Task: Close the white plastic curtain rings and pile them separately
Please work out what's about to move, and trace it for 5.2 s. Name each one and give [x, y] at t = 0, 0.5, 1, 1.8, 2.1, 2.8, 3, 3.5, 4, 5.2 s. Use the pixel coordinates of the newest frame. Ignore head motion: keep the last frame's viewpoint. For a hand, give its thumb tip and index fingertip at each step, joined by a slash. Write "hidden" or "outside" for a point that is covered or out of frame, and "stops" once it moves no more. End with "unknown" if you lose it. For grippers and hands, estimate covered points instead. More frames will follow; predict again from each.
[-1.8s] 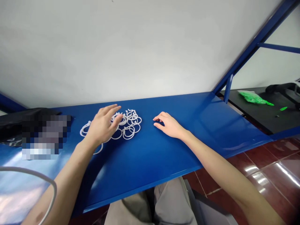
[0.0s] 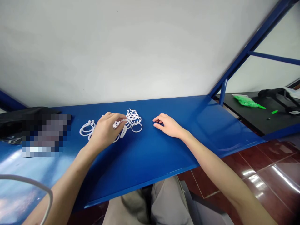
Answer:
white plastic curtain ring: [121, 126] [129, 127] [140, 129] [147, 124] [147, 128] [142, 127] [144, 129] [143, 130] [148, 129] [173, 116]
left hand: [125, 121]/[126, 121] [129, 121]/[132, 122] [141, 132]/[145, 125] [142, 131]/[140, 123] [140, 131]/[144, 128] [140, 125]/[141, 128] [143, 127]/[143, 126] [144, 127]/[143, 127] [142, 127]/[143, 124] [140, 132]/[147, 135]
right hand: [154, 124]/[152, 123] [152, 124]/[150, 122] [142, 130]/[143, 130] [150, 123]/[149, 120] [147, 126]/[151, 124] [147, 129]/[151, 130] [148, 127]/[153, 129] [145, 129]/[148, 130] [149, 125]/[147, 127] [149, 124]/[149, 121]

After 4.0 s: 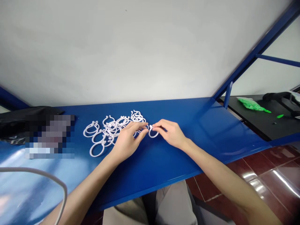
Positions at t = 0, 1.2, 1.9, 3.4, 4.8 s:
white plastic curtain ring: [153, 132] [179, 119] stops
white plastic curtain ring: hidden [152, 129] [150, 132] [175, 119] [175, 119]
left hand: [147, 130]/[147, 126] [145, 135]/[152, 138] [145, 128]/[146, 128] [143, 131]/[146, 131] [146, 135]/[147, 139]
right hand: [154, 128]/[152, 130] [154, 127]/[153, 123] [153, 131]/[153, 129] [157, 124]/[155, 119] [151, 137]/[152, 141]

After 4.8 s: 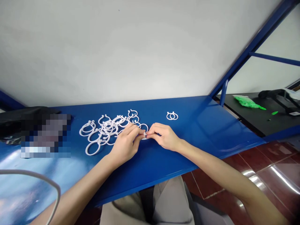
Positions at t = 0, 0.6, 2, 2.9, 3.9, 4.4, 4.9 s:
white plastic curtain ring: [143, 136] [171, 112] [173, 115] stops
white plastic curtain ring: [143, 128] [143, 129] [148, 128] [142, 128] [169, 114] [166, 115] [165, 116]
white plastic curtain ring: hidden hidden hidden hidden [136, 127] [140, 124] [146, 125]
left hand: [142, 133]/[143, 137] [143, 136]/[144, 134] [142, 126]/[143, 129] [144, 125]/[143, 122] [139, 130]/[138, 126] [139, 128]/[139, 129] [144, 132]/[144, 132]
right hand: [147, 135]/[148, 139] [172, 111]/[170, 111] [150, 129]/[148, 122] [147, 129]/[147, 126] [171, 111]/[168, 110] [170, 110]/[168, 110] [149, 127]/[149, 122]

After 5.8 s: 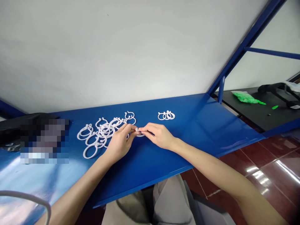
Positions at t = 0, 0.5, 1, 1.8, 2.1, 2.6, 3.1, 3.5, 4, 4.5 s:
white plastic curtain ring: [140, 133] [165, 114] [164, 115] stops
white plastic curtain ring: hidden hidden hidden [136, 135] [141, 130] [141, 129] [140, 135] [141, 135] [169, 111] [167, 114]
white plastic curtain ring: [131, 121] [131, 121] [131, 121] [131, 121] [131, 121] [131, 121] [131, 121] [131, 121] [131, 121] [134, 129]
left hand: [139, 131]/[138, 133] [121, 130]/[128, 126] [124, 132]/[125, 133] [133, 129]/[135, 129] [122, 130]/[132, 127] [137, 128]/[135, 127] [135, 131]/[137, 125] [138, 130]/[138, 123] [136, 132]/[137, 126] [135, 132]/[135, 132]
right hand: [143, 132]/[138, 133] [167, 111]/[166, 109] [165, 111]/[163, 110] [139, 144]/[140, 144] [145, 133]/[146, 135] [145, 132]/[141, 127] [143, 134]/[139, 134] [143, 131]/[138, 131] [171, 109]/[170, 107] [169, 110]/[168, 109]

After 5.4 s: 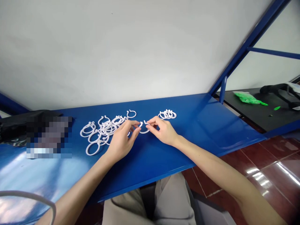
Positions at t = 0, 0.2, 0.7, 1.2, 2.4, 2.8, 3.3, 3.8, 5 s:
white plastic curtain ring: [144, 128] [143, 130] [142, 129] [174, 106] hidden [171, 111] stops
white plastic curtain ring: [132, 114] [132, 114] [132, 114] [132, 114] [143, 119] [149, 121] [147, 128] [167, 107] [166, 110]
white plastic curtain ring: hidden hidden hidden hidden hidden hidden hidden [125, 132] [139, 135]
left hand: [139, 128]/[139, 125] [141, 128]/[141, 129] [141, 129]/[142, 130] [137, 127]/[137, 126] [142, 124]/[142, 124] [145, 123]/[143, 119] [144, 125]/[145, 128] [125, 129]/[130, 126] [137, 129]/[138, 130]
right hand: [147, 126]/[147, 124] [145, 130]/[145, 130] [144, 130]/[144, 132] [175, 109]/[174, 107] [158, 113]/[157, 113] [151, 121]/[150, 119] [148, 130]/[147, 131] [169, 108]/[166, 107] [146, 134]/[139, 132]

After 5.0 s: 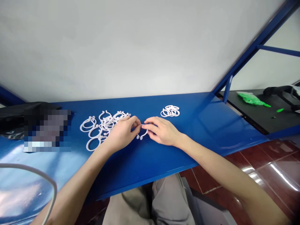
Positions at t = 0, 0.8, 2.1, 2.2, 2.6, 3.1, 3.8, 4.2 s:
white plastic curtain ring: [142, 133] [148, 127] [166, 108] [166, 109] [166, 110] [162, 109] stops
white plastic curtain ring: hidden hidden hidden hidden [119, 112] [129, 111] [146, 121] [148, 126]
left hand: [139, 126]/[140, 127] [146, 124]/[146, 126] [124, 118]/[123, 117] [124, 117]/[124, 117] [120, 111]/[121, 111] [131, 114]/[131, 114] [147, 128]/[148, 130] [145, 122]/[145, 125]
right hand: [148, 131]/[142, 129] [148, 125]/[146, 125] [167, 110]/[164, 110] [167, 110]/[163, 111] [167, 110]/[163, 110] [167, 109]/[163, 108] [148, 123]/[151, 119] [149, 123]/[149, 125]

